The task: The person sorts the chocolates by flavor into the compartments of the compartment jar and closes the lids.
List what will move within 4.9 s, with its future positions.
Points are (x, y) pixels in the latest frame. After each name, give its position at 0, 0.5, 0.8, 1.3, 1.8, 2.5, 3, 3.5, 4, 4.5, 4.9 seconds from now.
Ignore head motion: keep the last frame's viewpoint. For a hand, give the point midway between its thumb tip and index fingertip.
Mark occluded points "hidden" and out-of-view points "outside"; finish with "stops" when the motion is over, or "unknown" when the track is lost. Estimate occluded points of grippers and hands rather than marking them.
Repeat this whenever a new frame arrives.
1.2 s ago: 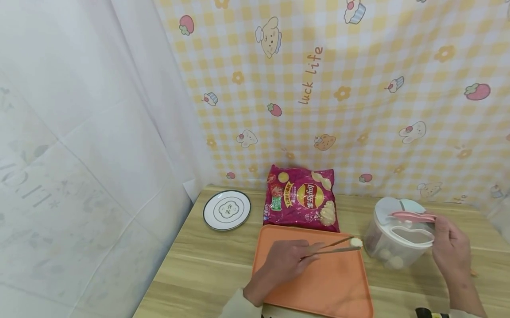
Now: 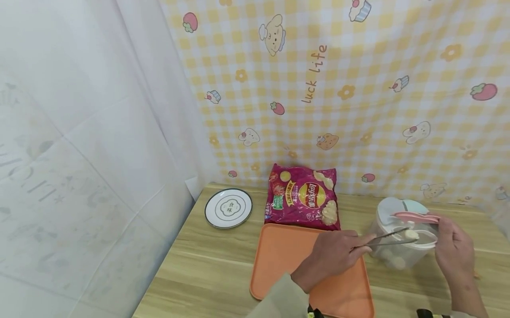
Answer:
metal tongs: (379, 240) (379, 240) (379, 240) (381, 239) (380, 240) (371, 242) (330, 243) (300, 239) (272, 240) (258, 240) (253, 242)
left hand: (374, 245) (374, 244) (374, 244) (376, 244) (375, 244) (365, 246) (332, 246) (300, 243) (270, 242) (256, 242) (252, 244)

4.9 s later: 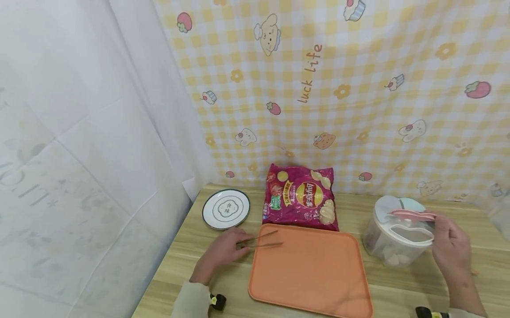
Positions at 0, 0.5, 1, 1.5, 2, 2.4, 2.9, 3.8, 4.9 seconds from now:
left hand: (250, 245) (248, 246) (248, 247) (249, 245) (264, 236) (303, 243) (367, 244) (402, 221) (402, 224)

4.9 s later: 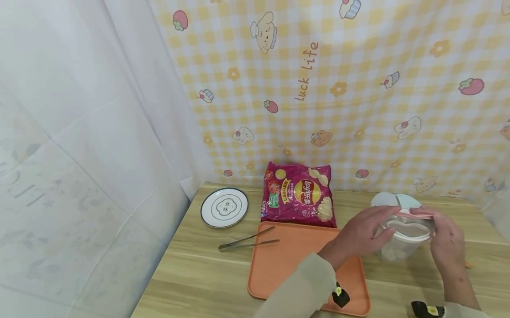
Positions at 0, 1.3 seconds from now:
pink jar lid flap: (412, 215) (409, 230)
right hand: (427, 212) (418, 223)

